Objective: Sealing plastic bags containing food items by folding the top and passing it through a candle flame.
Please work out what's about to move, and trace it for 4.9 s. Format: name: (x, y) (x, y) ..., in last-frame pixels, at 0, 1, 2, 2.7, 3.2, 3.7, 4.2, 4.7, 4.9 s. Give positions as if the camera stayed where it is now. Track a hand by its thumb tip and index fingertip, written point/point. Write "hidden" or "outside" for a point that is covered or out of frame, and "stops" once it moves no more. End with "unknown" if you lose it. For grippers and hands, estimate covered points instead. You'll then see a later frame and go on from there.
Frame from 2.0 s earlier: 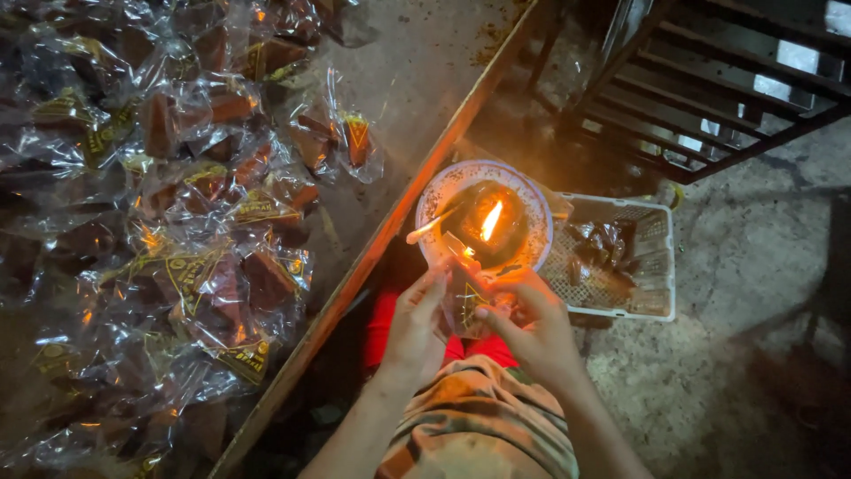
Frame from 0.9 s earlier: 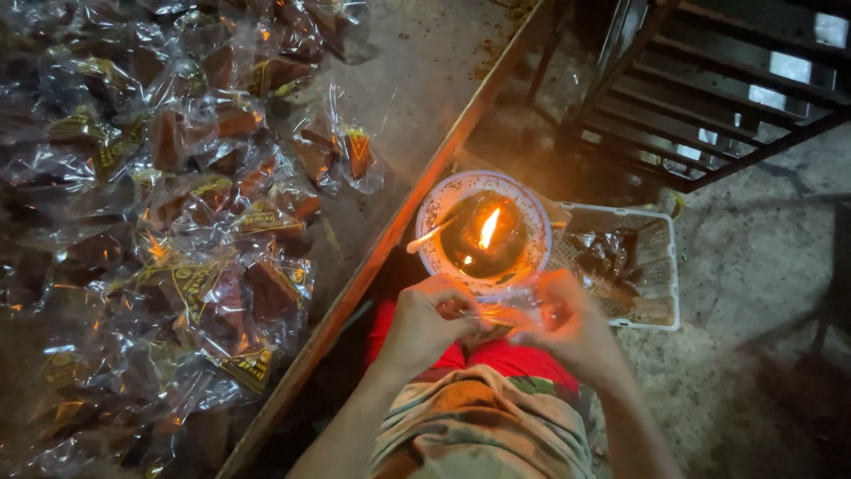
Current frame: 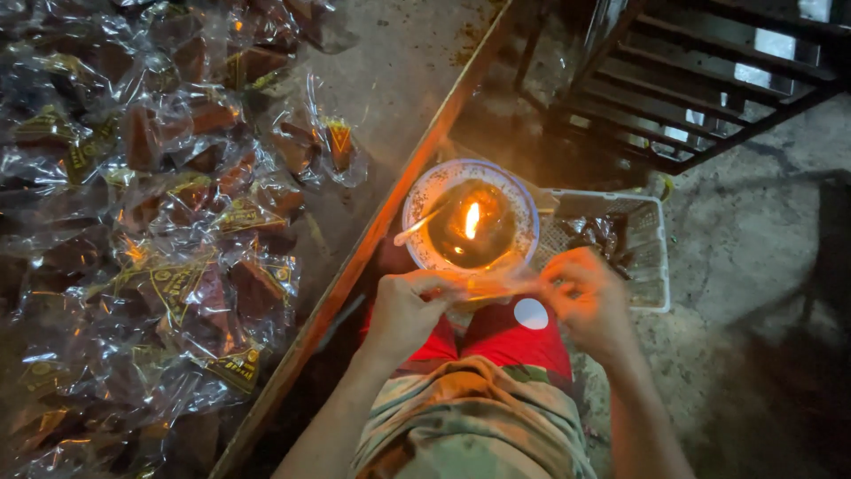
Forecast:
clear plastic bag of brown food: (479, 290) (484, 283) (490, 296) (607, 277) hidden hidden hidden hidden hidden
clear plastic bag of brown food: hidden hidden hidden hidden hidden (269, 176) (301, 242) (458, 327) (476, 302)
left hand: (467, 293)/(464, 290) (451, 287)/(458, 269) (498, 307)/(486, 313) (303, 198)/(283, 176) (186, 161)/(165, 156) (291, 183)/(264, 162) (288, 241)/(302, 193) (457, 293)/(490, 303) (471, 282)/(475, 281)
right hand: (532, 283)/(542, 288) (509, 284)/(526, 293) (490, 272)/(493, 281) (600, 281)/(604, 290) (602, 307)/(602, 305) (566, 298)/(561, 298) (517, 312)/(520, 291) (499, 304)/(491, 302) (521, 312)/(518, 248)

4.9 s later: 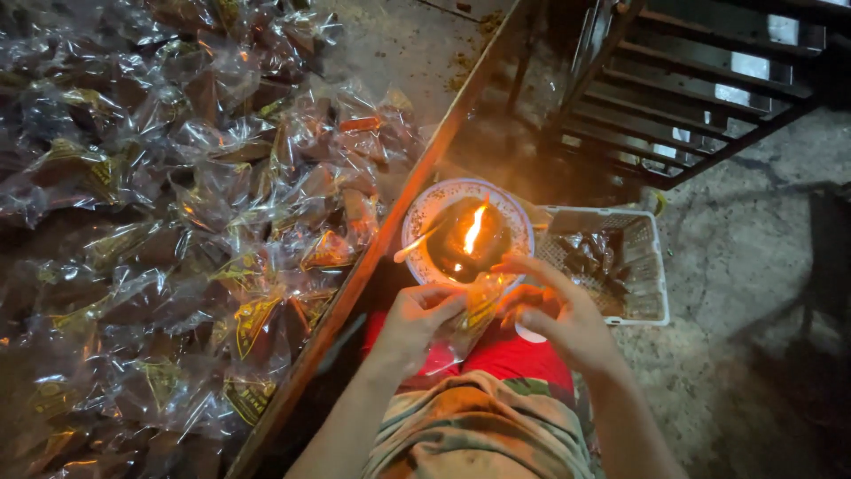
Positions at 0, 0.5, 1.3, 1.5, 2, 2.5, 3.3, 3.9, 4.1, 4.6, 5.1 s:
clear plastic bag of brown food: (472, 313) (483, 294) (463, 304) (470, 315) (485, 336) (486, 315) (477, 309) (470, 284) (468, 289) (479, 314) (597, 279)
left hand: (468, 295)/(471, 293) (462, 300)/(479, 288) (466, 300)/(470, 302) (478, 315)/(488, 318) (475, 332)/(479, 332) (474, 309)/(473, 300) (443, 284)/(443, 293) (483, 294)/(476, 301) (472, 288)/(469, 295) (482, 333)/(477, 293) (393, 239)/(371, 206)
right hand: (515, 320)/(510, 260) (499, 295)/(510, 258) (496, 335)/(506, 306) (478, 335)/(477, 306) (523, 296)/(519, 295) (492, 326)/(505, 289) (509, 298)/(521, 315) (542, 287)/(557, 288) (532, 282)/(532, 278) (494, 301)/(504, 321) (615, 299)/(599, 303)

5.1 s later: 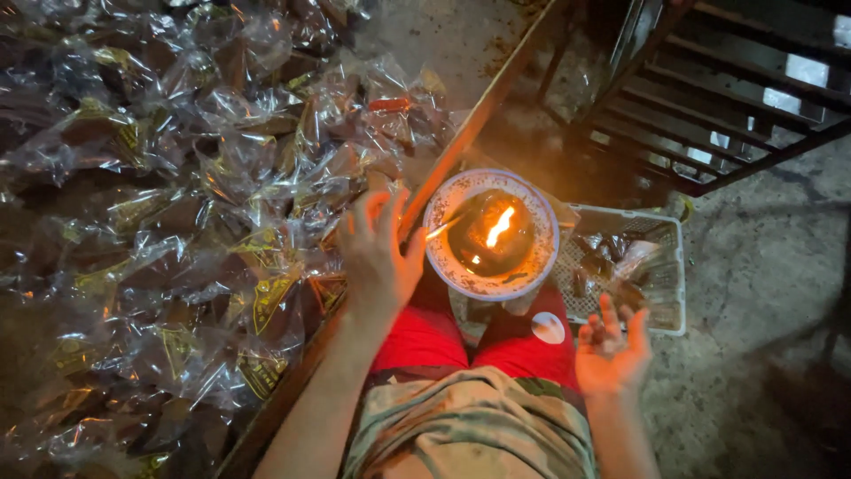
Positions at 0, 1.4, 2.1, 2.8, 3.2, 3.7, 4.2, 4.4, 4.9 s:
clear plastic bag of brown food: hidden (484, 276) (498, 321) (502, 315) (505, 317) (499, 305) (489, 288) (486, 279) (501, 301)
left hand: (421, 228)/(402, 192) (485, 299)/(485, 307) (488, 307)/(490, 309) (488, 290)/(489, 280) (491, 318)/(485, 311) (477, 283)/(471, 286) (491, 303)/(485, 295) (490, 285)/(476, 301) (507, 313)/(502, 295)
right hand: (643, 309)/(625, 311) (519, 301)/(511, 307) (504, 345)/(531, 326) (520, 307)/(532, 308) (554, 294)/(560, 286) (523, 306)/(540, 324) (587, 310)/(609, 324) (577, 294)/(586, 301) (508, 277)/(511, 289)

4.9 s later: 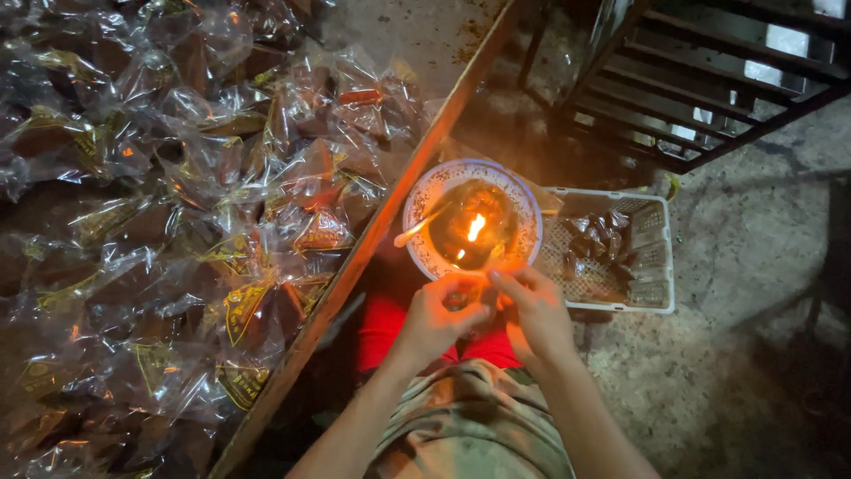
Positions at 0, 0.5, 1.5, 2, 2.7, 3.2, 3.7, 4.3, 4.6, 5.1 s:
clear plastic bag of brown food: (479, 295) (515, 322) hidden hidden hidden hidden hidden hidden hidden hidden
clear plastic bag of brown food: (323, 232) (323, 232) (456, 330) (480, 315) (481, 314) (485, 316) (474, 282) (480, 295) (475, 320) (607, 277)
left hand: (486, 307)/(481, 288) (483, 362)/(506, 291) (448, 321)/(437, 323) (469, 309)/(462, 310) (462, 308)/(454, 307) (487, 317)/(478, 291) (480, 286)/(483, 289) (460, 295)/(478, 304) (462, 309)/(454, 280) (334, 187)/(330, 161)
right hand: (485, 270)/(489, 282) (518, 335)/(509, 326) (454, 302)/(458, 297) (521, 310)/(530, 269) (524, 299)/(526, 312) (491, 307)/(501, 305) (475, 271)/(476, 274) (479, 258)/(494, 283) (477, 330)/(500, 333) (612, 300)/(593, 309)

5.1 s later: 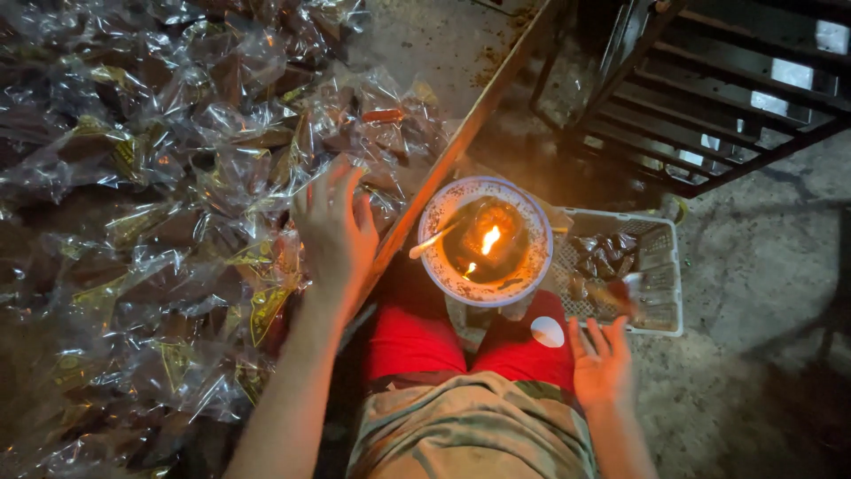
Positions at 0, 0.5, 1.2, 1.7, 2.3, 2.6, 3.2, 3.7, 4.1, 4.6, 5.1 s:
clear plastic bag of brown food: hidden (280, 164) (472, 326) (475, 323) (490, 326) (492, 325) (488, 332) (487, 329) (482, 346) (496, 346) (505, 377)
left hand: (360, 197)/(359, 173) (259, 138)/(269, 137) (490, 310)/(496, 300) (476, 316)/(470, 279) (504, 335)/(488, 304) (489, 340)/(488, 303) (472, 322)/(478, 314) (474, 320)/(494, 328) (503, 341)/(493, 343) (486, 321)/(493, 325) (497, 385)/(502, 369)
right hand: (621, 318)/(602, 327) (576, 324)/(569, 323) (497, 344)/(480, 339) (494, 327)/(498, 332) (526, 314)/(518, 320) (509, 335)/(506, 327) (515, 334)/(510, 343) (523, 328)/(527, 357) (503, 338)/(501, 349) (516, 335)/(516, 353) (526, 342)/(511, 324)

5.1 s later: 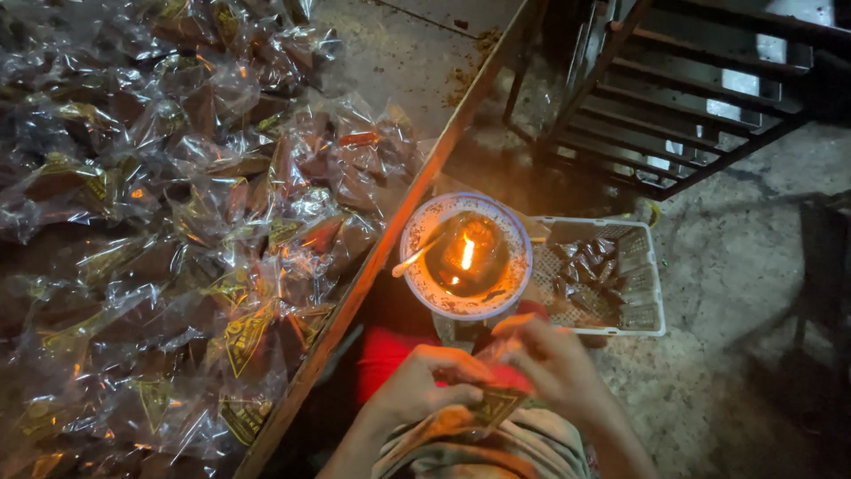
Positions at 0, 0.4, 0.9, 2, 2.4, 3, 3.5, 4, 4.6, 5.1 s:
clear plastic bag of brown food: (492, 389) (486, 339) (476, 328) (464, 299) (475, 327) (575, 321) hidden hidden hidden hidden
clear plastic bag of brown food: hidden (354, 239) (354, 239) (354, 239) (354, 239) (354, 239) (348, 234) (448, 332) (461, 357) (477, 336)
left hand: (484, 397)/(488, 381) (475, 349)/(467, 342) (450, 327)/(449, 325) (467, 300)/(464, 314) (498, 344)/(486, 320) (404, 279)/(436, 249) (356, 251)/(344, 238) (431, 318)/(411, 317) (443, 314)/(472, 336) (474, 352)/(470, 321)
right hand: (509, 351)/(494, 334) (510, 333)/(520, 336) (491, 333)/(498, 327) (514, 302)/(516, 309) (497, 307)/(504, 332) (597, 314)/(567, 291) (580, 311)/(562, 308) (444, 345)/(454, 303) (485, 359)/(478, 340) (511, 322)/(504, 330)

